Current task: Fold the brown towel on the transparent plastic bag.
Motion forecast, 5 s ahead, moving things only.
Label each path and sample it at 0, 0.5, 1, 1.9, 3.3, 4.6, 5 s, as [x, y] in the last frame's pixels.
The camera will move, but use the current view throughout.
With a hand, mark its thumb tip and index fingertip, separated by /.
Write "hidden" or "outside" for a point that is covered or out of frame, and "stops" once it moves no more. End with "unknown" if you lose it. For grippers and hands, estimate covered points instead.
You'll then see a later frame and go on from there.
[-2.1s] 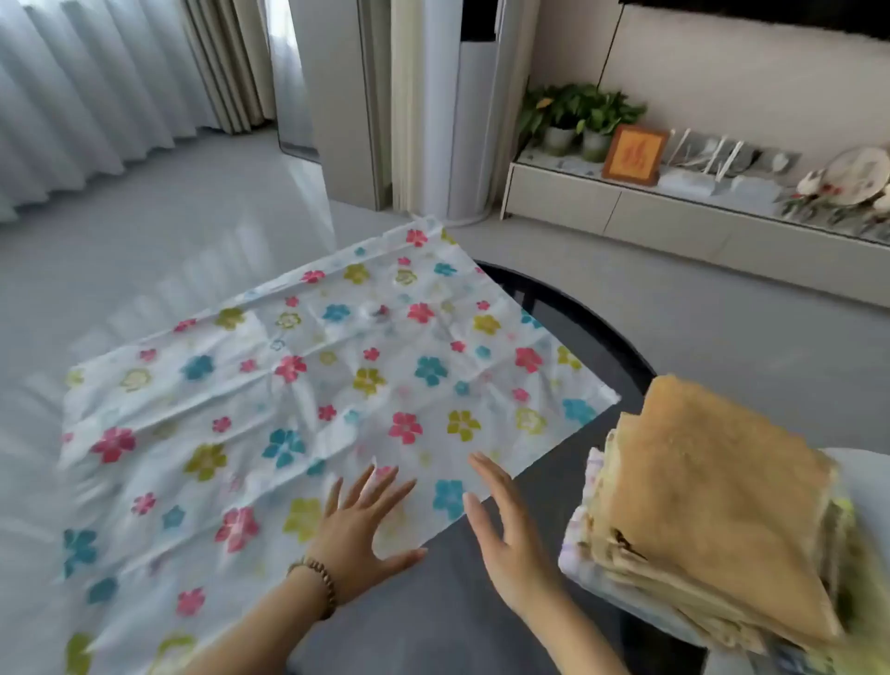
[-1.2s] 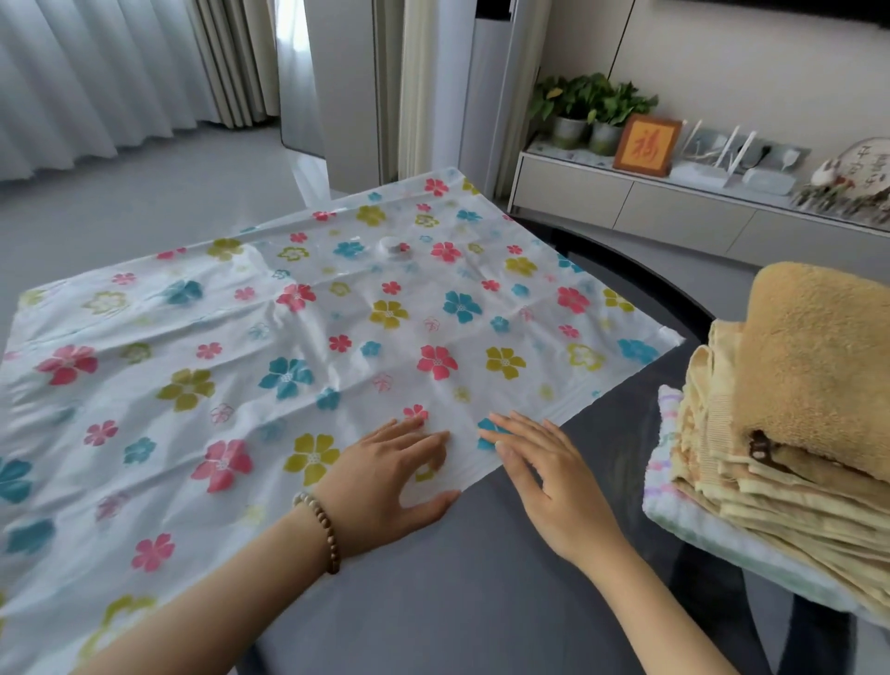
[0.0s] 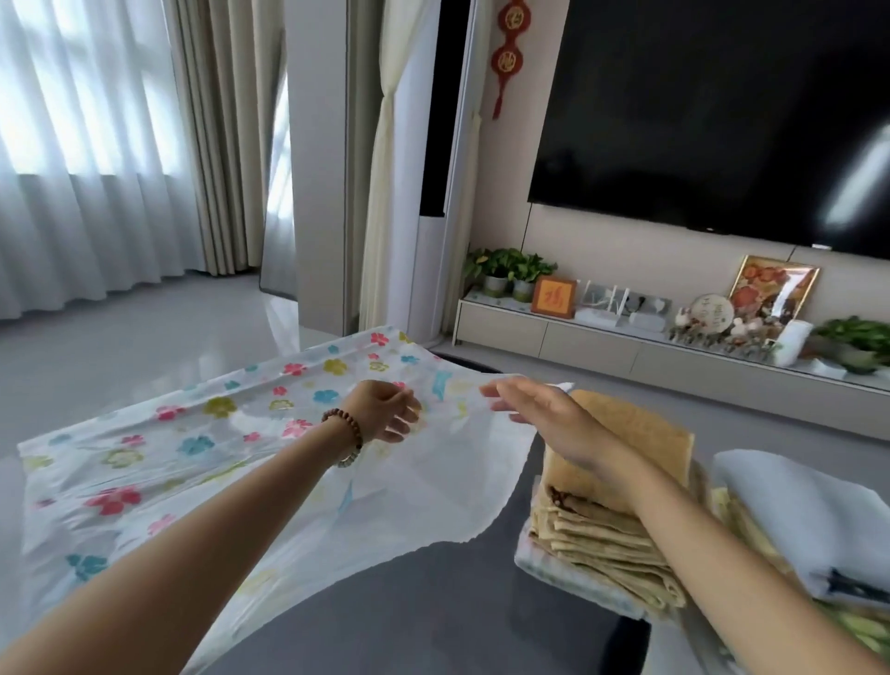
floral plastic storage bag: [285, 459] [322, 451] [324, 456] [267, 464] [270, 450] [276, 457] [265, 456]
brown towel: [626, 445] [626, 445] [627, 466] [458, 510] [414, 424] stops
yellow towel with orange pattern: [598, 519] [598, 519] [598, 519] [598, 519] [598, 519] [625, 474] [447, 469]
left hand: [408, 387]/[417, 411] [452, 392]/[463, 411] [454, 404]/[464, 422] [398, 403]/[404, 422] [400, 398]/[407, 419] [407, 396]/[418, 414] [386, 371]/[397, 389]
right hand: [495, 384]/[473, 394] [596, 439]/[599, 390] [608, 438]/[600, 395] [451, 443]/[451, 461] [502, 450]/[482, 421] [613, 456]/[595, 427] [463, 468]/[465, 470]

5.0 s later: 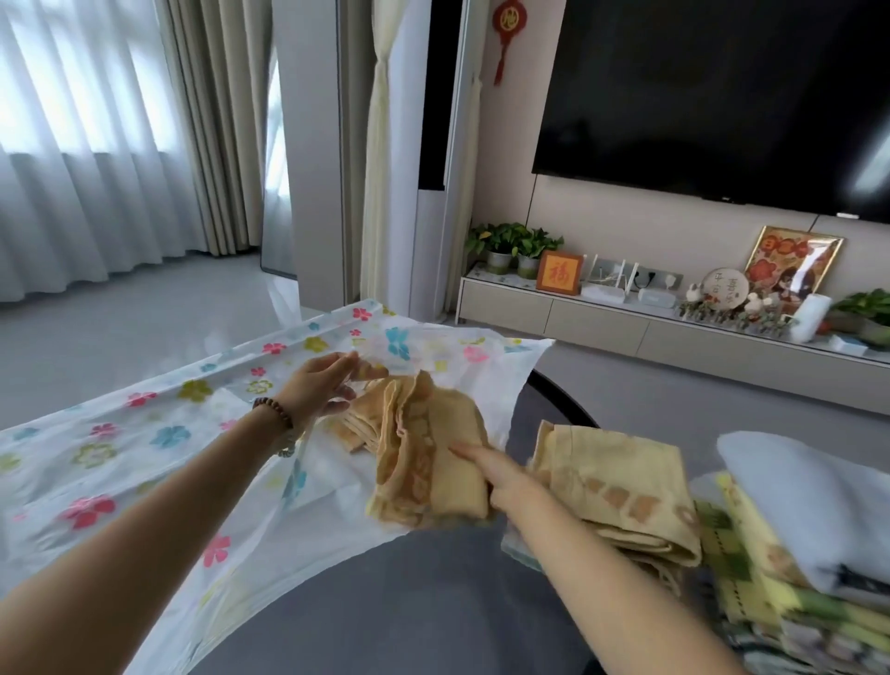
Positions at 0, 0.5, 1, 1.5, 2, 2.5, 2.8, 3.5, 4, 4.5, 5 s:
floral plastic storage bag: [243, 438] [243, 439] [258, 414] [251, 429] [259, 439] [257, 439] [252, 434] [247, 421] [253, 408] [260, 429] [265, 433]
brown towel: [364, 411] [364, 411] [357, 357] [352, 331] stops
yellow towel with orange pattern: [428, 452] [401, 458] [390, 386] [409, 363] stops
yellow towel with orange pattern: [619, 480] [619, 480] [619, 480] [619, 480] [620, 479] [603, 412] [412, 430] [343, 430] [345, 406] [363, 421] [363, 421]
left hand: [356, 350]/[368, 369] [357, 347]/[367, 368] [348, 309]/[357, 330] [378, 354]/[383, 374] [399, 375]/[397, 389] [390, 358]/[391, 373] [374, 335]/[378, 346] [363, 338]/[365, 350] [364, 336]/[358, 349] [400, 386]/[393, 396] [395, 376]/[389, 388]
right hand: [443, 452]/[448, 453] [371, 533]/[385, 463] [356, 428]/[376, 386] [514, 449]/[502, 399] [596, 483]/[592, 449] [591, 390]/[577, 380] [424, 435]/[418, 443] [319, 475]/[343, 420] [344, 431]/[362, 390] [593, 492]/[601, 446] [602, 478]/[595, 451]

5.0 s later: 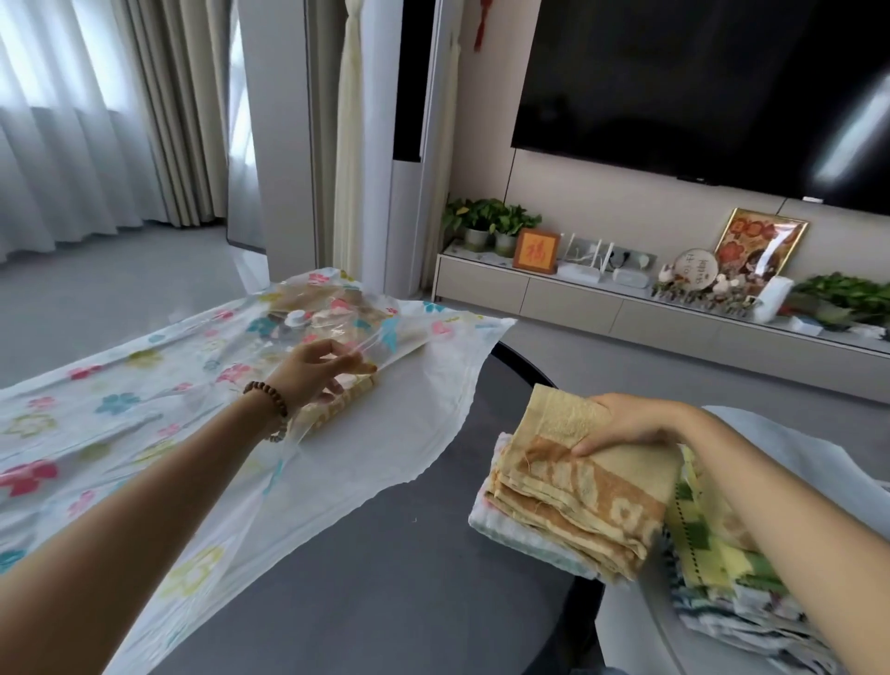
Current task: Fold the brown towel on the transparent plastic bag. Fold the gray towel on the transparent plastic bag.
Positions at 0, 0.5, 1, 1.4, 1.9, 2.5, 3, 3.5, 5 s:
yellow towel with orange pattern: [591, 466] [337, 433] [312, 442] [269, 410] [276, 408] [276, 408] [276, 408] [276, 408] hidden
yellow towel with orange pattern: [556, 533] [556, 533] [556, 533] [556, 533] [556, 533] [565, 491] [547, 432] [344, 417] [290, 392]
white towel with pastel stripes: [526, 540] [526, 540] [526, 540] [526, 540] [526, 540] [526, 540] [526, 540] [526, 540] [554, 508]
left hand: [360, 350]/[353, 363] [332, 300]/[334, 311] [324, 311]/[316, 322] [323, 299]/[321, 311] [333, 323]/[326, 335] [363, 361]/[360, 371] [343, 318]/[337, 333] [320, 289]/[315, 304] [336, 350]/[332, 363]
right hand: [571, 453]/[565, 427] [356, 428]/[357, 426] [340, 501]/[336, 438] [277, 424]/[298, 379] [361, 444]/[362, 384] [546, 468]/[561, 444] [538, 410]/[521, 387] [324, 425]/[346, 374] [522, 493]/[542, 449]

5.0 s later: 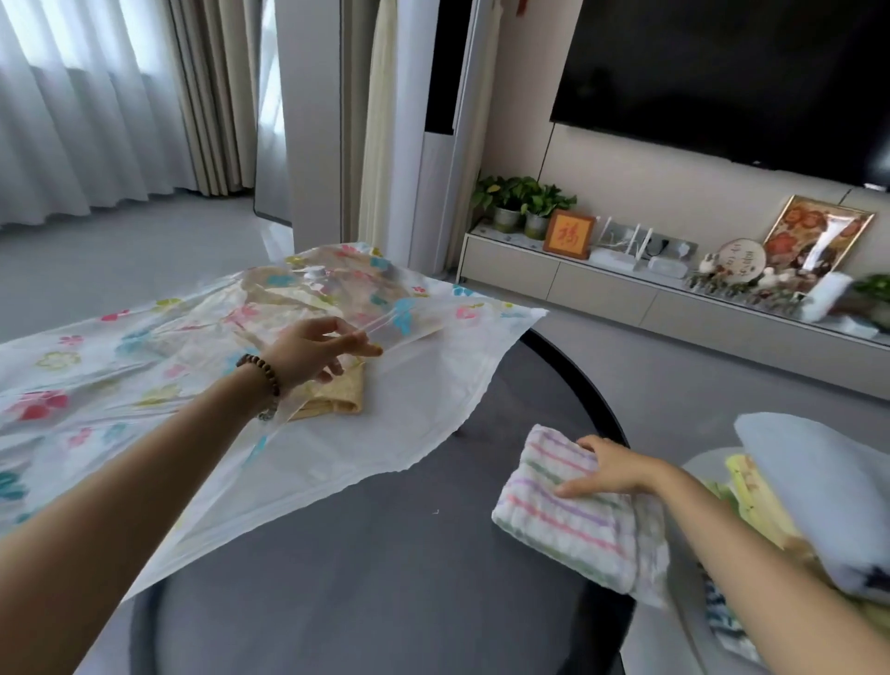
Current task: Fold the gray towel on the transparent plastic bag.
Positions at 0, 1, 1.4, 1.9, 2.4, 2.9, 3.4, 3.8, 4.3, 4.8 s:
floral plastic storage bag: [236, 376] [227, 360] [233, 338] [250, 354] [324, 426] [380, 452] [429, 437] [448, 432] [438, 427] [400, 467]
white towel with pastel stripes: [581, 508] [388, 381] [366, 345] [386, 368] [509, 414] stops
gray towel: [820, 487] [820, 487] [820, 487] [820, 487] [820, 487] [820, 487] [820, 487] [794, 496] outside [600, 420]
left hand: [363, 330]/[359, 343] [344, 260]/[336, 276] [354, 253]/[348, 268] [375, 270]/[371, 288] [471, 314]/[465, 329] [583, 340]/[576, 357] [609, 372]/[597, 382] [610, 363]/[602, 379] [601, 363]/[599, 374] [547, 321]/[553, 330]
right hand: [553, 494]/[574, 446] [337, 429]/[356, 371] [317, 375]/[338, 337] [420, 381]/[431, 359] [511, 440]/[526, 415] [656, 437]/[640, 407] [836, 490]/[797, 419] [763, 524]/[830, 446] outside [606, 405]/[614, 416]

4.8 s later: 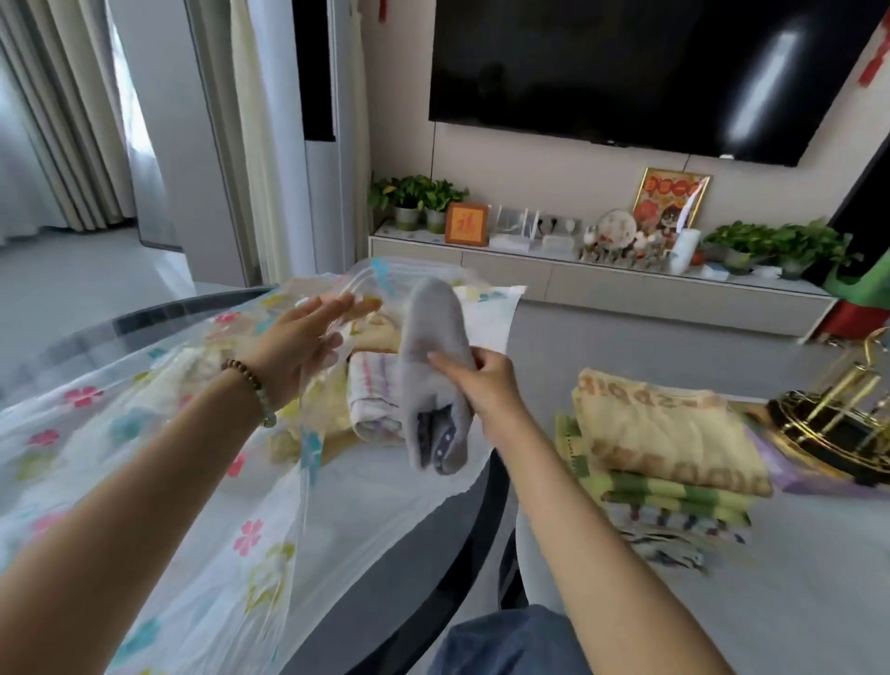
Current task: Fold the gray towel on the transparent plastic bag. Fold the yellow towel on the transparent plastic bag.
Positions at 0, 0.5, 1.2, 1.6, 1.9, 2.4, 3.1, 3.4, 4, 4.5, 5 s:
floral plastic storage bag: [229, 445] [209, 452] [189, 448] [232, 434] [236, 434] [238, 435] [210, 425] [213, 394] [220, 407] [250, 413] [258, 411]
gray towel: [435, 376] [322, 459] [301, 445] stops
yellow towel with orange lettering: [667, 429] [667, 429] [667, 429] [639, 425] [637, 417] [660, 362] [343, 399] [340, 361] [364, 386] stops
green and yellow checked towel: [661, 491] [661, 491] [661, 491] [661, 491] [661, 491] [661, 491] [661, 491] [661, 491] [661, 491] [639, 438] [641, 435]
left hand: [352, 295]/[365, 303] [308, 285]/[331, 293] [298, 290]/[323, 297] [357, 324]/[369, 333] [358, 330]/[369, 337] [355, 322]/[368, 328] [309, 285]/[332, 295] [295, 283]/[311, 298] [335, 306]/[351, 314] [357, 332]/[374, 341] [360, 330]/[377, 334]
right hand: [429, 361]/[440, 369] [295, 490]/[284, 449] [338, 446]/[332, 405] [560, 400]/[618, 382] [575, 459]/[596, 396] [678, 323]/[679, 361] [319, 438]/[326, 397] [314, 382]/[331, 356] [496, 395]/[498, 354] [616, 424]/[680, 406] [632, 426]/[675, 422]

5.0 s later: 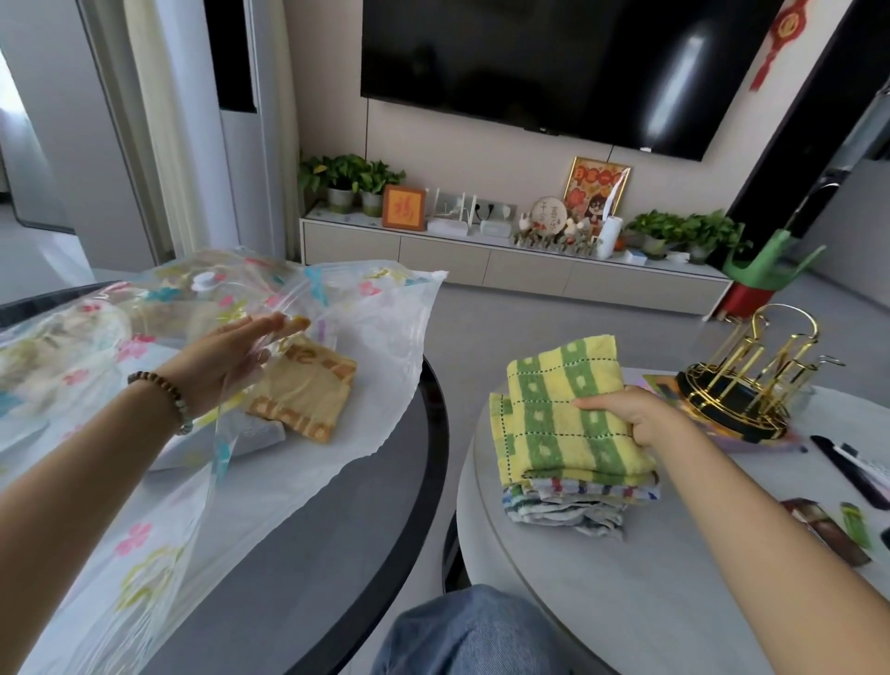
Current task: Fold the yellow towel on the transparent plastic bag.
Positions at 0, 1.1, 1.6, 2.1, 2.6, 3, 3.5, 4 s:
floral plastic storage bag: [167, 411] [104, 419] [98, 403] [146, 388] [208, 392] [218, 399] [210, 378] [208, 377]
yellow towel with orange lettering: [303, 387] [303, 387] [303, 387] [303, 387] [303, 387] [303, 387] [303, 387] [288, 344]
green and yellow checked towel: [573, 411] [164, 437] [149, 437] [261, 423] [261, 395] [221, 414] [186, 391] [165, 385]
left hand: [285, 317]/[305, 321] [113, 263]/[151, 274] [171, 286]/[196, 294] [298, 275]/[310, 282] [221, 238]/[250, 247] [191, 248]/[221, 257] [189, 250]/[221, 259] [202, 250]/[237, 266]
right hand: [566, 403]/[604, 397] [178, 451]/[186, 346] [132, 466]/[153, 404] [265, 430]/[295, 389] [248, 409]/[281, 366] [230, 503]/[203, 439] [227, 450]/[205, 415] [222, 414]/[208, 376]

